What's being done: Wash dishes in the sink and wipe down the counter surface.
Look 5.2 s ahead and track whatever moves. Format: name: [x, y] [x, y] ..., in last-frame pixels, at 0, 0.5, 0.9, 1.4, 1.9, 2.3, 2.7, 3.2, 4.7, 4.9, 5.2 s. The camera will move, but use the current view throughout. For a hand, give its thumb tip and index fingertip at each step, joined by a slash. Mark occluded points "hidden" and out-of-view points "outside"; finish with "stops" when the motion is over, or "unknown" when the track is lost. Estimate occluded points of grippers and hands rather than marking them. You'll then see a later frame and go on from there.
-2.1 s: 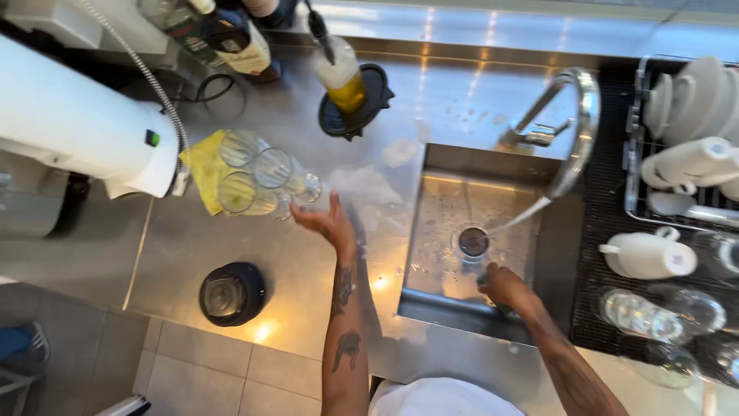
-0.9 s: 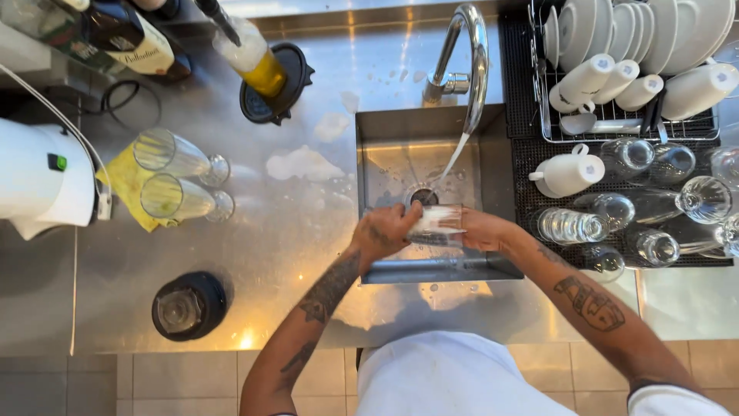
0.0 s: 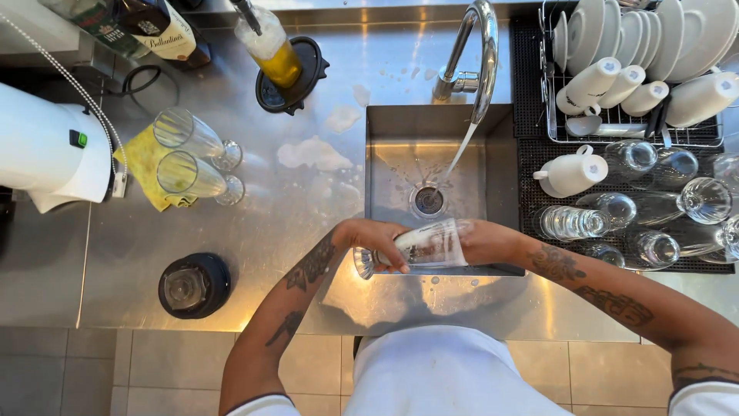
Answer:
dark scouring sponge: [430, 246] [458, 203] [427, 229] [439, 250] [469, 223] [531, 227] [540, 230] [533, 237] [471, 220] [474, 236] [457, 235]
tall fluted footed glass: [416, 248] [364, 210] [310, 195] stops
tall fluted footed glass: [196, 177] [196, 177] [196, 177] [201, 204] [425, 219] [451, 159] [458, 172] [445, 182] [451, 223] [456, 237] [435, 237]
left hand: [407, 276]/[423, 258] [361, 233]/[341, 200] [298, 229]/[282, 201] [221, 212]/[172, 208] [432, 248]/[407, 209] [476, 178]/[437, 155] [463, 172]/[478, 171] [462, 199]/[445, 181] [442, 235]/[459, 201] [448, 254]/[466, 216] [417, 245]/[424, 219]
right hand: [439, 248]/[429, 247] [465, 205]/[468, 190] [432, 239]/[425, 225] [442, 257]/[454, 241] [489, 246]/[478, 222] [535, 247]/[530, 224] [542, 252]/[537, 226] [536, 253]/[533, 229] [478, 234]/[469, 230] [476, 245]/[466, 235] [470, 235]/[457, 221]

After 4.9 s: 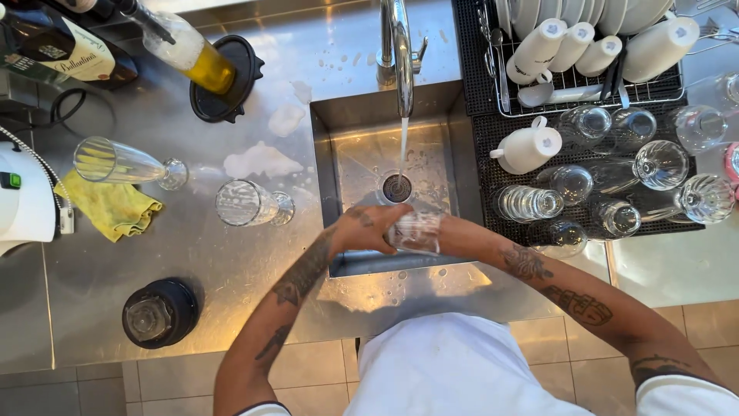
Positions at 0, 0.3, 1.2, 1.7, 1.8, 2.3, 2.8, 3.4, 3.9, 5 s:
dark scouring sponge: [416, 232] [409, 226] [398, 199] [401, 155] [405, 167] [422, 213] [405, 219] [235, 112] [222, 103] [222, 103]
tall fluted footed glass: [406, 231] [386, 232] [229, 255] stops
tall fluted footed glass: [126, 163] [126, 163] [126, 165] [153, 266] [267, 272] [405, 218] [395, 221] [348, 248] [394, 193] [401, 179]
left hand: [394, 252]/[410, 210] [365, 245]/[367, 218] [138, 170]/[54, 177] [158, 291]/[56, 251] [259, 310]/[214, 253] [407, 230]/[407, 190] [396, 244]/[393, 192] [342, 246]/[325, 230] [352, 148]/[380, 161] [384, 151]/[394, 149]
right hand: [421, 240]/[411, 231] [421, 227]/[409, 212] [383, 200]/[387, 193] [398, 170]/[404, 153] [400, 177]/[408, 163] [413, 220]/[413, 218] [413, 231]/[420, 233] [229, 110]/[224, 99] [396, 151]/[386, 151] [382, 154]/[399, 160]

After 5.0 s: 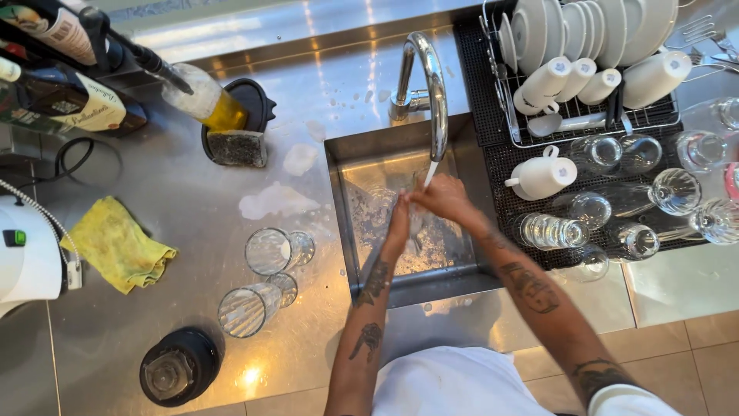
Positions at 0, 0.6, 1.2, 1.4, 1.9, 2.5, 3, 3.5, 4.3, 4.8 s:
tall fluted footed glass: [418, 214] [414, 220] [412, 220] [422, 220] [422, 216] [422, 199] [462, 181] [421, 183] [428, 210] [419, 195]
left hand: [407, 193]/[413, 188] [402, 198]/[416, 199] [398, 195]/[430, 210] [452, 223]/[429, 205] [440, 234]/[422, 202] [417, 179]/[425, 170] [404, 120]/[420, 135] [405, 164]/[418, 163] [424, 189]/[426, 199] [436, 199]/[402, 174]
right hand: [405, 195]/[421, 199] [409, 230]/[424, 221] [422, 205]/[423, 212] [416, 209]/[427, 200] [400, 205]/[414, 201] [413, 199]/[420, 195] [440, 173]/[451, 177] [417, 187]/[428, 184] [436, 237]/[455, 212] [445, 193]/[427, 203]

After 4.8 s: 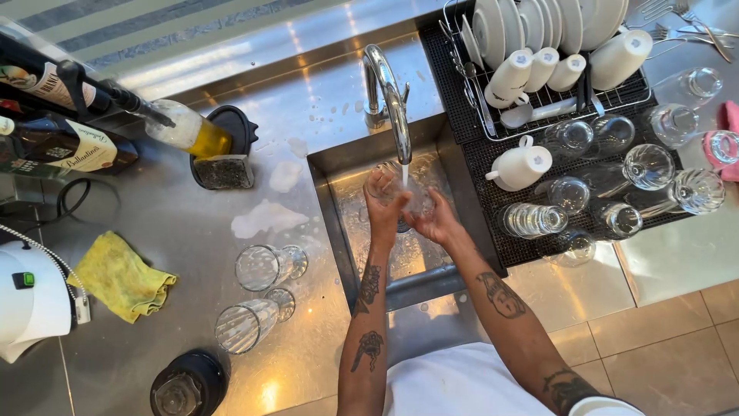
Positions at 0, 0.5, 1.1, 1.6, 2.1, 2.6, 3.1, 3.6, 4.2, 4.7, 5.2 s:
tall fluted footed glass: [269, 266] [269, 266] [269, 266] [269, 266] [269, 266] [269, 266] [269, 266] [269, 266] [269, 266] [269, 266] [356, 198]
tall fluted footed glass: [398, 194] [408, 211] [423, 243] [453, 267] [521, 291] [738, 270] outside outside outside hidden hidden
clear glass tumbler: [715, 149] [715, 149] [715, 149] [715, 149] [715, 149] outside outside outside outside hidden hidden
clear glass tumbler: hidden hidden hidden hidden [677, 185] [677, 185] [677, 185] outside outside hidden hidden
left hand: [411, 195]/[377, 175] [390, 191]/[386, 193] [440, 276]/[400, 234] [452, 263]/[443, 241] [577, 296]/[559, 276] outside outside outside outside [341, 303]/[313, 315] [375, 204]/[334, 200]
right hand: [426, 189]/[409, 201] [449, 222]/[442, 214] [448, 257]/[454, 227] [491, 306]/[499, 248] outside outside outside outside outside [566, 311]/[548, 296] [455, 230]/[447, 222]

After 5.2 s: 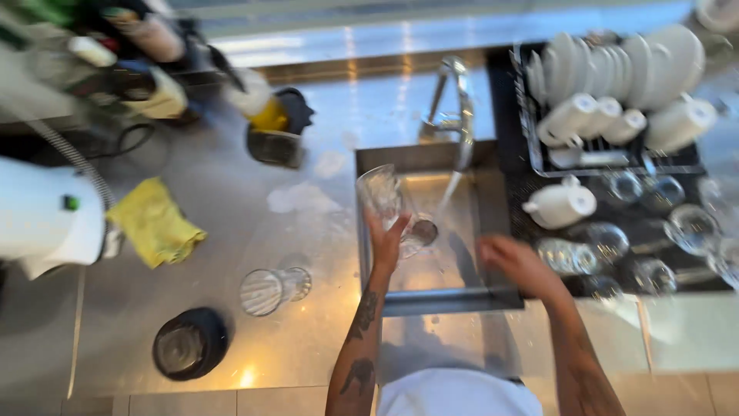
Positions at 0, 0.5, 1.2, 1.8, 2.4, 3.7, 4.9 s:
tall fluted footed glass: [387, 206] [429, 227] [430, 232] [436, 231] [428, 212] [431, 215] [666, 337]
left hand: [410, 212]/[370, 200] [435, 216]/[439, 215] [444, 237]/[443, 216] [472, 227]/[453, 197] [457, 220]/[433, 184] [453, 229]/[432, 199] unknown
right hand: [485, 253]/[477, 244] [425, 176]/[425, 186] [427, 201]/[439, 201] [433, 203]/[446, 203] [426, 215]/[434, 207] [429, 219]/[446, 183] outside

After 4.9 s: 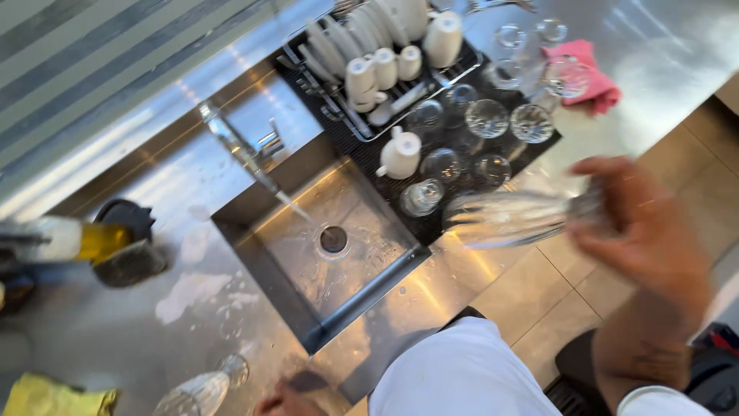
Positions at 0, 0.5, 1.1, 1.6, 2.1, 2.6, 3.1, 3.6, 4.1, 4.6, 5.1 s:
tall fluted footed glass: [520, 217] [556, 137] stops
tall fluted footed glass: [202, 391] [226, 360] [260, 317] [312, 216] [289, 243] [293, 246] [310, 248] [301, 249] [293, 226] [290, 253] [291, 219]
right hand: [561, 225]/[569, 174] [576, 134]/[595, 109] [603, 137]/[635, 99] [330, 215]/[320, 200] [262, 235]/[269, 229] [270, 228]/[292, 227] [269, 226]/[289, 221] [271, 213]/[300, 217] [309, 236]/[305, 232] [280, 241]/[268, 227] [286, 237]/[302, 226]

